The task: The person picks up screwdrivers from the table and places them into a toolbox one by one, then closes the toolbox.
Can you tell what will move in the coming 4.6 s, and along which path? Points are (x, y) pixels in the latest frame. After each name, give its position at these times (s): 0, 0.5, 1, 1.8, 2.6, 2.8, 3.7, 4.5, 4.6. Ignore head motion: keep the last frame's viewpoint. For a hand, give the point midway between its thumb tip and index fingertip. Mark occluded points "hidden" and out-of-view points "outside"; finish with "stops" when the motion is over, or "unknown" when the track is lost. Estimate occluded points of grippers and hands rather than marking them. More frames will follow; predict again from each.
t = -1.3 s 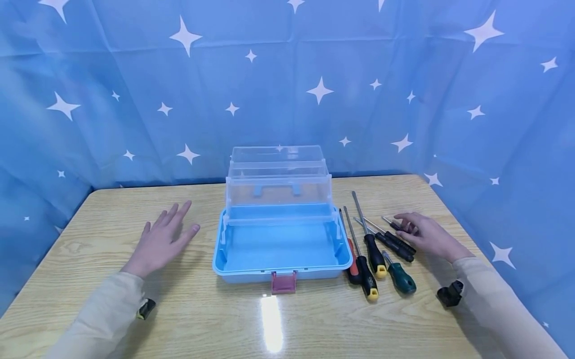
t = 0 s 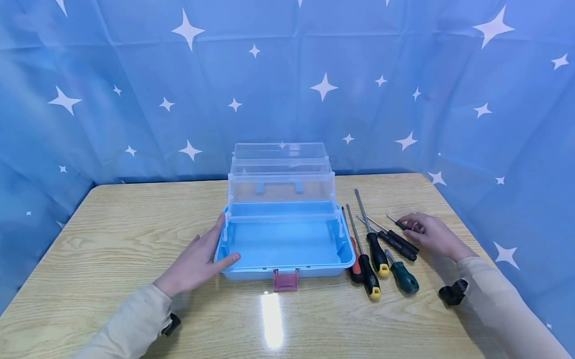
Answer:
small black screwdriver: (402, 225) (403, 224) (402, 221) (398, 213) (388, 199) (387, 196) (372, 183) (356, 176) (356, 176)
right hand: (410, 227) (410, 225) (409, 222) (406, 215) (397, 201) (395, 197) (381, 185) (368, 177) (367, 176)

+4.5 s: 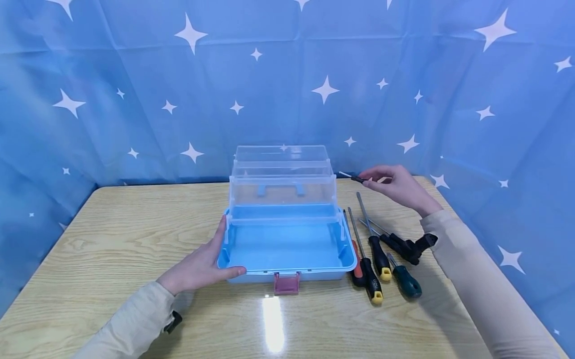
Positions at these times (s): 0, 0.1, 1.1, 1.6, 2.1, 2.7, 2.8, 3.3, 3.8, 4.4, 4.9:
small black screwdriver: (358, 178) (358, 179) (344, 171) (339, 169) (334, 165) (319, 167) (317, 167) (308, 169) (302, 171) stops
right hand: (369, 180) (369, 178) (356, 171) (351, 168) (345, 164) (331, 165) (329, 165) (319, 167) (313, 165) (320, 167) (335, 177)

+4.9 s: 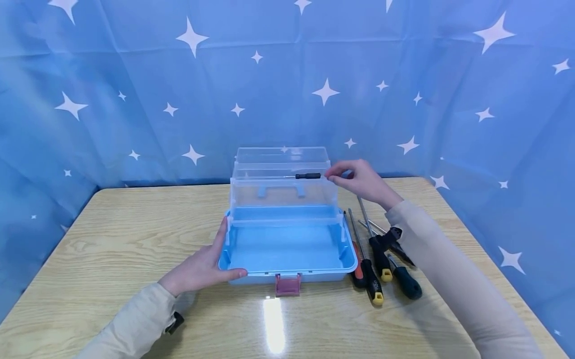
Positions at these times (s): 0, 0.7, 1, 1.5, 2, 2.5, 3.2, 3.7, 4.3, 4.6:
stubby green-handled screwdriver: (405, 280) (405, 280) (405, 280) (405, 280) (405, 280) (405, 280) (405, 280) (403, 276) (402, 270) (402, 266)
right hand: (335, 178) (350, 192) (354, 207) (363, 226) (370, 237) (382, 247) (401, 264) (406, 275) (406, 275) (407, 270)

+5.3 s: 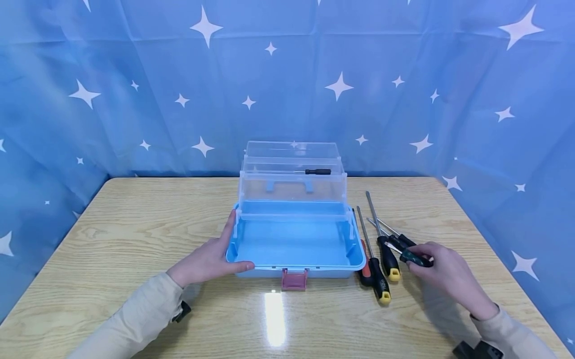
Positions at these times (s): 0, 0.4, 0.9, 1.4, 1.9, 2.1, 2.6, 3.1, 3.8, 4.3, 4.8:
stubby green-handled screwdriver: (411, 257) (408, 250) (404, 247) (402, 242) (397, 236) (396, 232) (394, 228) (393, 226) (394, 220) (391, 208) (386, 195)
right hand: (416, 259) (411, 252) (406, 248) (404, 242) (400, 236) (397, 231) (397, 227) (396, 226) (398, 220) (394, 209) (388, 195)

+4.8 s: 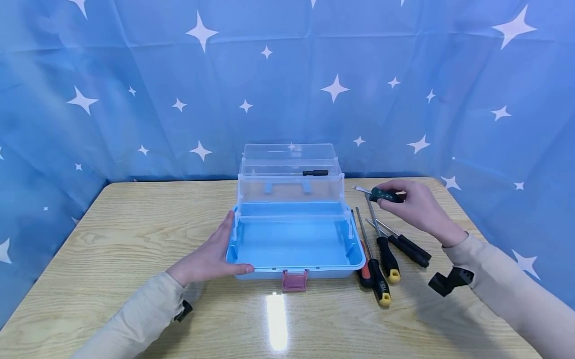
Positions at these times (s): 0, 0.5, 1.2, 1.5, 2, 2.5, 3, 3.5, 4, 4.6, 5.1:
stubby green-handled screwdriver: (384, 195) (373, 188) (365, 175) (362, 167) (358, 154) (352, 147) (342, 142) (333, 143) (322, 146) (314, 149) (308, 151)
right hand: (385, 196) (376, 188) (369, 175) (366, 167) (361, 154) (357, 147) (345, 144) (337, 144) (326, 146) (319, 147) (313, 149)

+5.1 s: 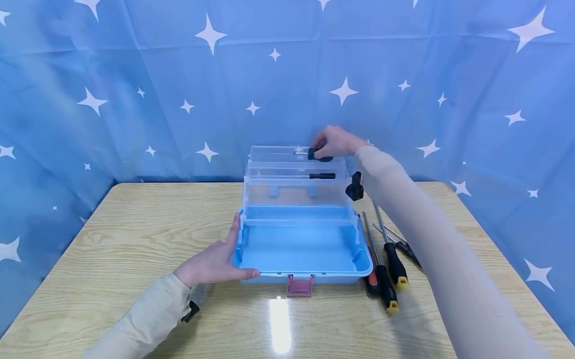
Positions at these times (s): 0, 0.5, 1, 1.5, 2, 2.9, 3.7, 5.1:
right hand: (320, 152) (315, 144) (322, 141) (338, 149) (349, 160) (370, 178) (381, 200) (407, 219)

